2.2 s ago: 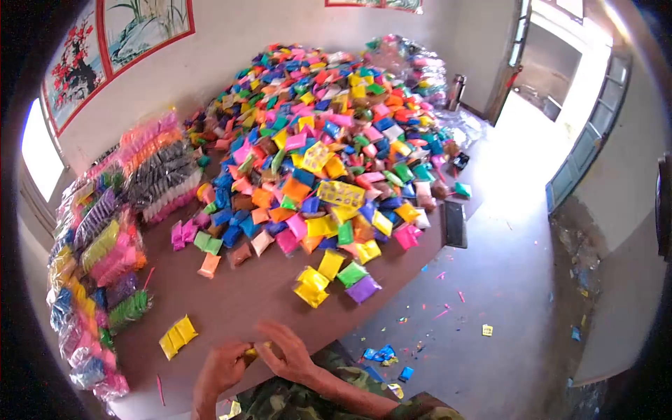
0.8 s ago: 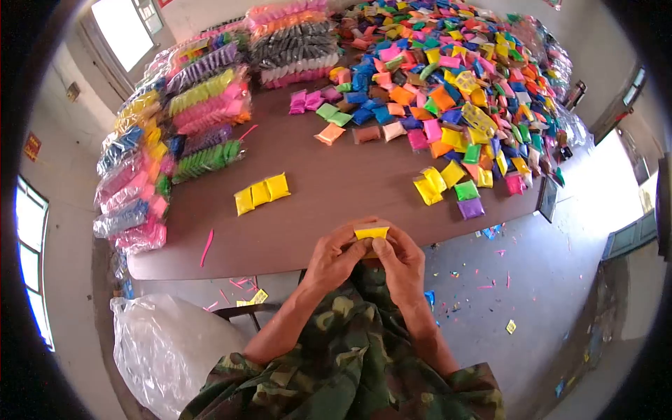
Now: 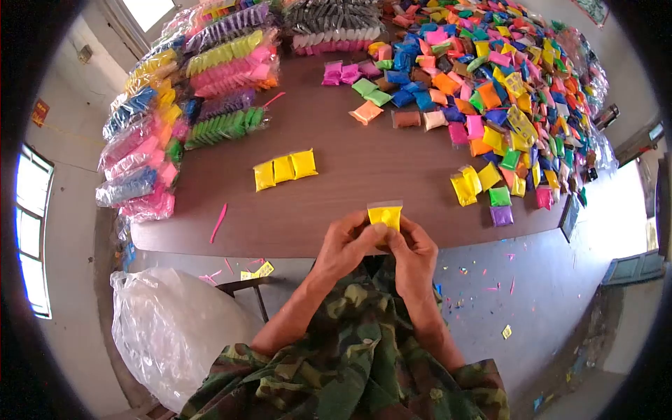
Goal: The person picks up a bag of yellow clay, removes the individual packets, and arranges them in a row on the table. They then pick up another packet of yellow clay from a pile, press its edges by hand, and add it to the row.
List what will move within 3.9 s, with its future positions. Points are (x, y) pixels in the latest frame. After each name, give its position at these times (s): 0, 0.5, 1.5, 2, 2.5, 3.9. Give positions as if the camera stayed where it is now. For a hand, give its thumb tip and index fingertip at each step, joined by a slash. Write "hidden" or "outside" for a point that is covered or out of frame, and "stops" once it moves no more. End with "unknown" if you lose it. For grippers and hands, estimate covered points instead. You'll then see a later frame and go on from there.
yellow clay packet: (384, 217) (389, 200) (366, 193) (388, 211) (383, 214) (327, 156)
left hand: (378, 224)/(383, 221) (385, 206)/(387, 203) (364, 183)/(361, 181) (384, 202)/(378, 192) (378, 207)/(376, 196) (323, 138)/(321, 131)
right hand: (390, 231)/(390, 216) (392, 215)/(391, 206) (397, 223)/(387, 220) (385, 225)/(381, 225) (385, 225)/(378, 224) (398, 223)/(389, 216)

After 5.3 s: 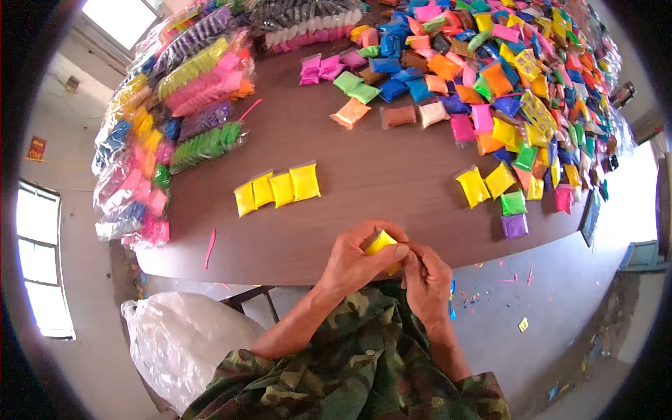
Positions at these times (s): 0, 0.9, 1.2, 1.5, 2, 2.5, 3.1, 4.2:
yellow clay packet: (382, 247) (388, 254) (387, 260) (394, 251) (395, 249) (394, 249) (386, 249) (331, 186)
left hand: (400, 251)/(397, 233) (382, 242)/(380, 234) (386, 243)/(386, 238) (378, 235)/(378, 228) (378, 236)/(382, 234) (376, 234)/(377, 219) (384, 240)/(377, 215) (329, 171)/(325, 162)
right hand: (405, 252)/(401, 247) (389, 253)/(391, 240) (388, 255)/(388, 246) (398, 250)/(397, 240) (400, 244)/(394, 239) (399, 244)/(394, 240) (394, 258)/(388, 251) (419, 246)/(413, 256)

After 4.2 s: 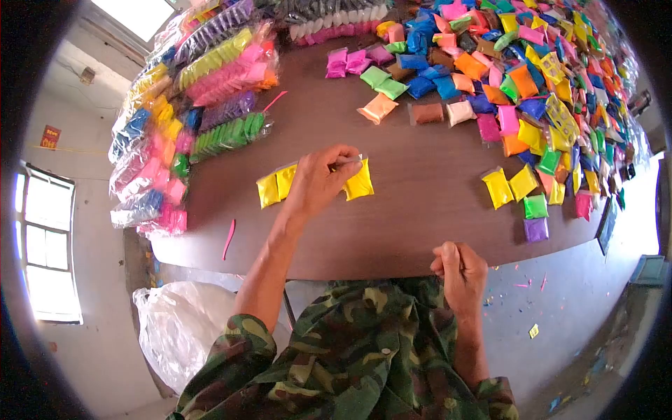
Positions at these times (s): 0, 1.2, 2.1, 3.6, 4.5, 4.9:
yellow clay packet: (498, 188) (487, 187) (413, 231) (406, 248) (408, 240) (409, 241)
left hand: (357, 165)/(352, 156) (383, 230)/(380, 213) (418, 245)/(412, 221) (400, 236)/(401, 233) (309, 204)/(296, 184) (304, 202)/(288, 172)
right hand: (444, 245)/(437, 255) (483, 209)/(490, 192) (421, 257)/(431, 231) (411, 254)/(411, 240) (415, 248)/(415, 237) (415, 248)/(415, 236)

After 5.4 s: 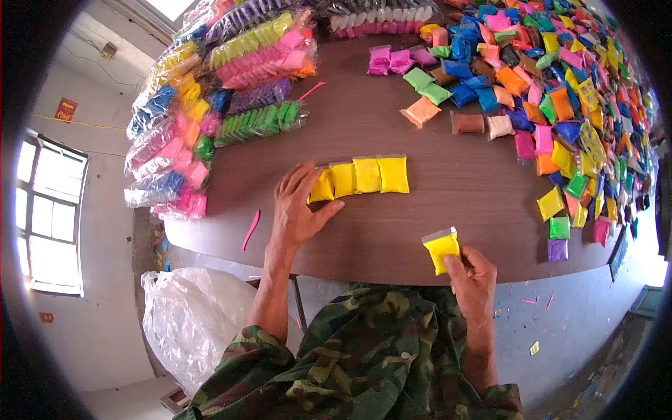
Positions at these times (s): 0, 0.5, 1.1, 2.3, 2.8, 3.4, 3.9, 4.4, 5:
yellow clay packet: (442, 250) (441, 250) (447, 219) (419, 178) (417, 170) stops
yellow clay packet: (550, 204) (550, 204) (550, 204) (550, 204) (550, 204) (544, 204) (479, 242) (476, 230) (476, 227)
left hand: (334, 204)/(317, 171) (347, 214)/(335, 188) (372, 218)/(365, 199) (365, 228)/(360, 213) (365, 227)/(360, 214) (365, 227)/(362, 216) (433, 267)/(441, 246) (451, 278)/(468, 252) (455, 287)/(467, 255)
right hand: (447, 258)/(448, 244) (446, 258)/(446, 244) (452, 225)/(454, 218) (422, 175)/(436, 165) (425, 170)/(434, 165) (533, 203)/(551, 193) (474, 262)/(486, 237) (478, 259)/(480, 242) (473, 258)/(480, 237)

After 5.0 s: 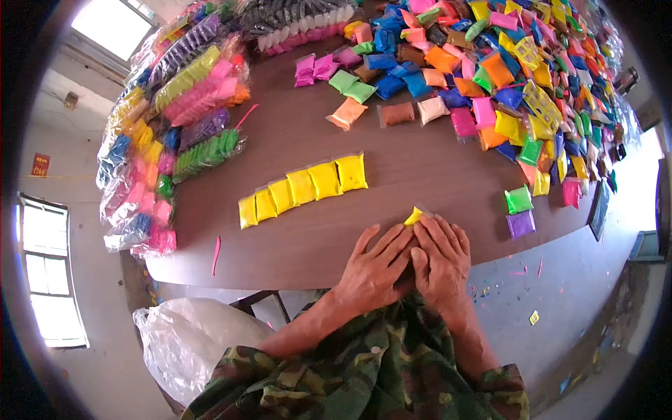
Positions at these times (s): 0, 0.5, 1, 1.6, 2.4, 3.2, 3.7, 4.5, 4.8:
yellow clay packet: (415, 218) (413, 218) (420, 237) (416, 261) (409, 255) (405, 273) (399, 272) (425, 238) (365, 236)
left hand: (408, 280)/(412, 247) (410, 277)/(411, 245) (413, 251)/(408, 225) (413, 271)/(409, 254) (399, 269)/(398, 259) (394, 255)/(395, 259) (401, 253)/(398, 253) (361, 210)/(360, 215) (356, 246)/(354, 241)
right hand: (417, 250)/(422, 227) (418, 243)/(420, 227) (444, 265)/(445, 254) (424, 266)/(421, 246) (412, 267)/(405, 252) (405, 272)/(402, 268) (400, 274)/(397, 269) (436, 241)/(436, 228) (379, 252)/(385, 230)

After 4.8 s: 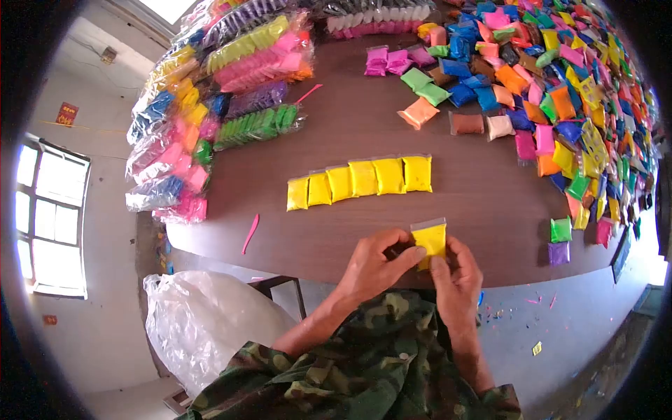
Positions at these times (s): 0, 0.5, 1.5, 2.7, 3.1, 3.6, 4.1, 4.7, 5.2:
yellow clay packet: (429, 240) (291, 193) (300, 193) stops
yellow clay packet: (581, 217) (581, 217) (581, 217) (460, 257) (455, 265) (461, 266) (476, 264) (450, 279) (448, 270)
left hand: (418, 249)/(413, 243) (278, 191)/(283, 190) (265, 197)/(261, 188) (459, 268)/(459, 261) (461, 268)/(459, 265) (467, 283)/(463, 272) (458, 301)/(462, 276) (458, 253)/(452, 261) (454, 258)/(451, 257)
right hand: (435, 258)/(444, 237) (426, 265)/(426, 248) (582, 244)/(589, 232) (471, 269)/(470, 259) (476, 266)/(470, 258) (493, 260)/(479, 258) (512, 251)/(491, 263) (487, 258)/(473, 279) (453, 271)/(455, 270)

